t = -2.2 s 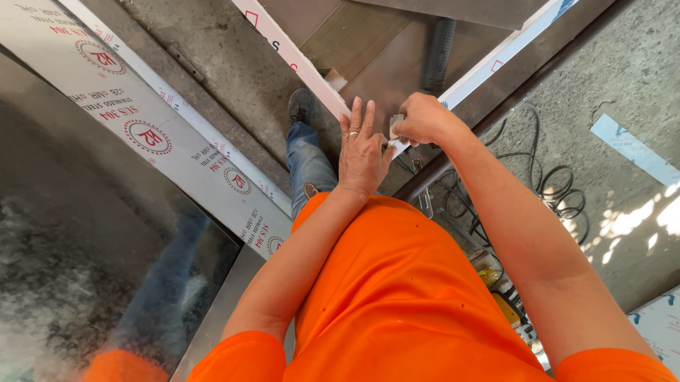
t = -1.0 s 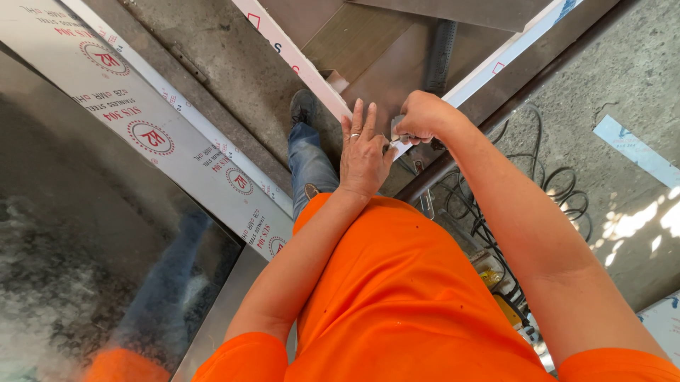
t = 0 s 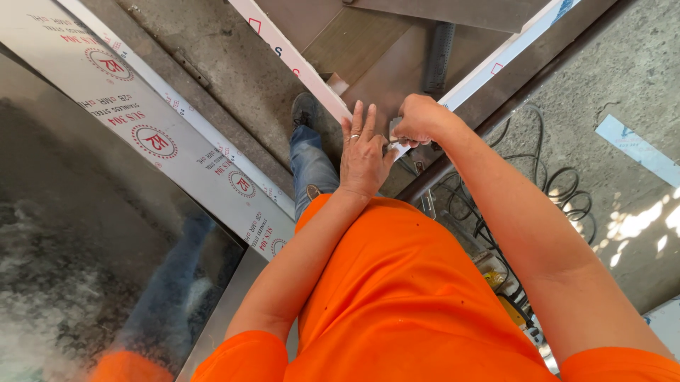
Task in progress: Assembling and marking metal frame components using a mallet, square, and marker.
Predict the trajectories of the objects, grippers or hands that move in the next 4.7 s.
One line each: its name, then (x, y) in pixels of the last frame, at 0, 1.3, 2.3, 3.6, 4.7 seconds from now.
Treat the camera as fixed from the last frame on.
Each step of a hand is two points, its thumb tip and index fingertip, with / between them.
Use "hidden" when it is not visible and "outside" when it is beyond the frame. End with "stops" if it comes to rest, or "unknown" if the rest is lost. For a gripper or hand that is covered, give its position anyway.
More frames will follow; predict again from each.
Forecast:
small flat metal scraper blade: (395, 128) (465, 145) (462, 149) (383, 158) (394, 161)
left hand: (393, 155)/(384, 147) (385, 137)/(383, 136) (390, 147)/(386, 144) (394, 171)/(391, 160) (383, 159)/(380, 153)
right hand: (398, 135)/(408, 138) (465, 146)/(462, 149) (461, 150)/(457, 153) (387, 157)/(387, 162) (396, 160)/(396, 168)

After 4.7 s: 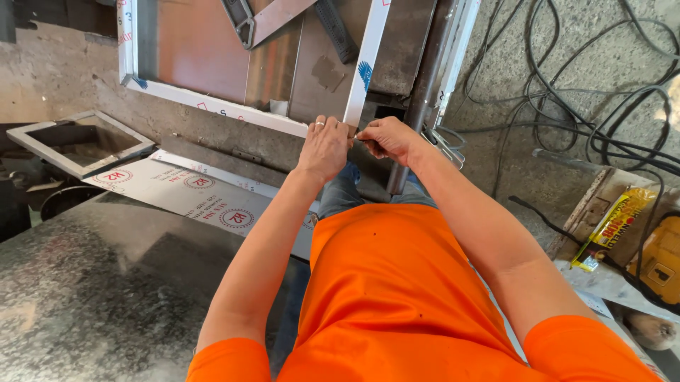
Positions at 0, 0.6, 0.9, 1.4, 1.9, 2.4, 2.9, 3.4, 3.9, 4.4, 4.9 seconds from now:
small flat metal scraper blade: (358, 137) (353, 136) (357, 136) (358, 141) (360, 142) (365, 149) (366, 162) (367, 174) (368, 186) (365, 162) (353, 141)
left hand: (347, 141)/(343, 137) (345, 140)/(346, 136) (343, 141)/(347, 136) (365, 174)/(362, 173) (355, 144)/(356, 149) (359, 144)/(361, 150) (358, 149)/(357, 153) (341, 158)/(342, 148) (338, 141)/(343, 134) (325, 135)/(322, 130) (330, 133)/(329, 129)
right hand: (360, 135)/(365, 141) (355, 134)/(359, 139) (357, 135)/(359, 138) (361, 141)/(359, 144) (359, 140)/(358, 143) (365, 145)/(366, 149) (355, 132)/(353, 138) (350, 152)/(350, 159) (368, 175)/(364, 183) (369, 155)/(362, 151) (350, 146)/(353, 144)

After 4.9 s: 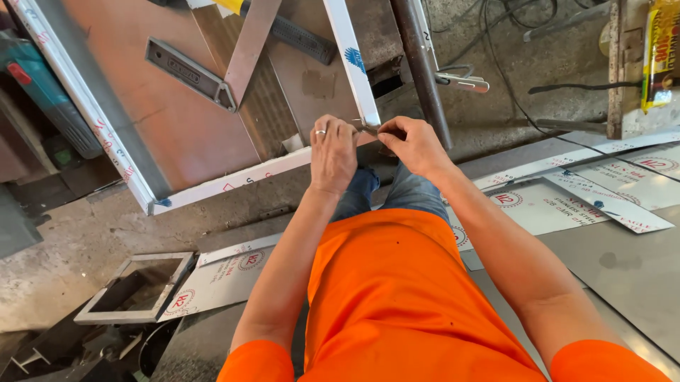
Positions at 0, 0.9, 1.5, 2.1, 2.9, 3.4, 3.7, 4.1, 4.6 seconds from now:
small flat metal scraper blade: (380, 132) hidden hidden hidden (370, 140) (373, 159) (392, 159) (404, 152) (394, 164)
left hand: (356, 137)/(354, 134) (345, 149)/(338, 141) (345, 149)/(338, 136) (352, 146)/(355, 133) (359, 151)/(352, 141) (363, 160)/(360, 157) (371, 158)/(363, 160) (367, 145)/(362, 137) (347, 136)/(345, 129)
right hand: (382, 137)/(381, 135) (365, 135)/(363, 129) (367, 138)/(368, 135) (372, 150)/(370, 140) (374, 150)/(374, 142) (367, 145)/(367, 156) (388, 148)/(389, 155) (399, 139)/(398, 145) (396, 156)/(385, 159)

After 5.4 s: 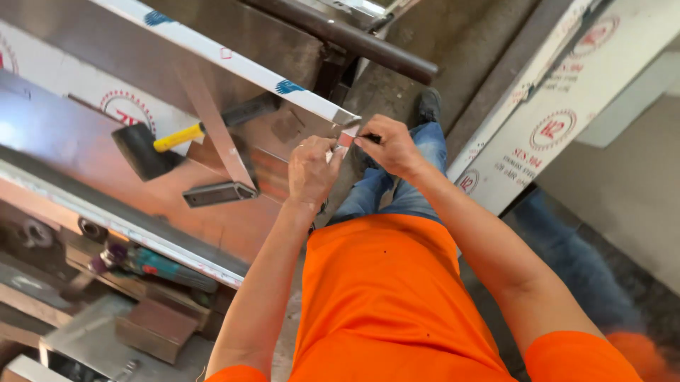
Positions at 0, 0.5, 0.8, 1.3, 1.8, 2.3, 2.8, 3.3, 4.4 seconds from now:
small flat metal scraper blade: (370, 139) (375, 146) (365, 144) (357, 135) (351, 120) hidden hidden hidden (365, 138)
left hand: (343, 152)/(336, 147) (361, 143)/(363, 123) (351, 160)/(338, 135) (351, 152)/(335, 137) stops
right hand: (358, 142)/(361, 137) (369, 143)/(374, 144) (356, 151)/(360, 138) (348, 132)/(344, 131) (343, 119)/(340, 116) (344, 111)/(328, 123) (338, 117)/(331, 122) (339, 116)/(332, 122) (355, 141)/(358, 127)

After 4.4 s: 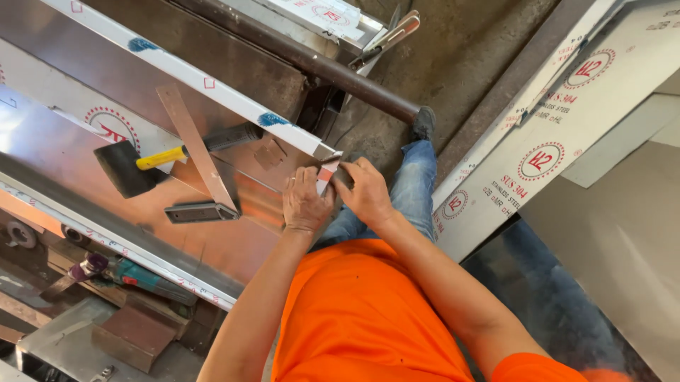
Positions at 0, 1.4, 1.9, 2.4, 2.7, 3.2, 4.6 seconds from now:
small flat metal scraper blade: (343, 176) (335, 186) (344, 183) (368, 181) (346, 180) (344, 175) (356, 162)
left hand: (330, 183)/(317, 172) (333, 185)/(320, 176) (337, 184)/(321, 176) (339, 175)/(337, 171) (326, 186)/(323, 179) (325, 186)/(322, 173) (343, 172)/(339, 174)
right hand: (333, 179)/(336, 165) (336, 181)/(337, 176) (339, 179)/(342, 174) (359, 176)/(362, 173) (339, 180)/(342, 171) (339, 175)/(344, 176) (347, 163)/(349, 156)

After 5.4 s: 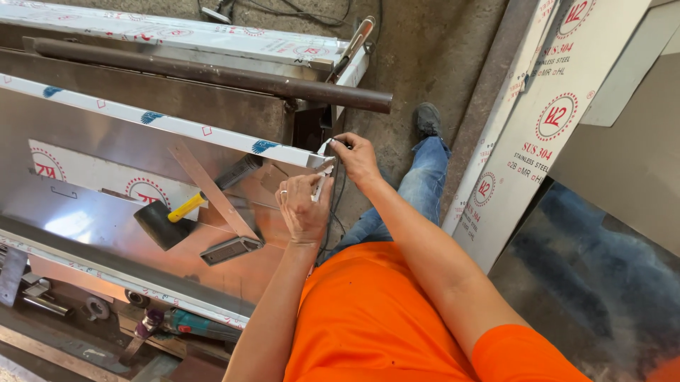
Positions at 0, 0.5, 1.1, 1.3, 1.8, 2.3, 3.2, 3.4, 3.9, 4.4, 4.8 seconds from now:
small flat metal scraper blade: (338, 145) (329, 160) (340, 167) (344, 159) (347, 154) (334, 169) (337, 163) (336, 162) (338, 161) hidden hidden
left hand: (329, 181)/(319, 179) (307, 152)/(301, 147) (324, 131)/(310, 151) (329, 133)/(315, 154) (308, 142)/(306, 140) (314, 185)/(309, 181) (324, 175)/(321, 172) (325, 171)/(320, 170) (324, 168)/(319, 166) (304, 150)/(301, 151) (224, 215)/(243, 212)
right hand: (332, 143)/(331, 143) (325, 147)/(322, 151) (344, 158)/(343, 171) (351, 146)/(336, 162) (341, 162)/(335, 157) (334, 169)/(338, 168) (339, 161)/(341, 164) (339, 161)/(341, 164) (334, 168)/(333, 162) (317, 148)/(316, 145) (226, 257)/(194, 251)

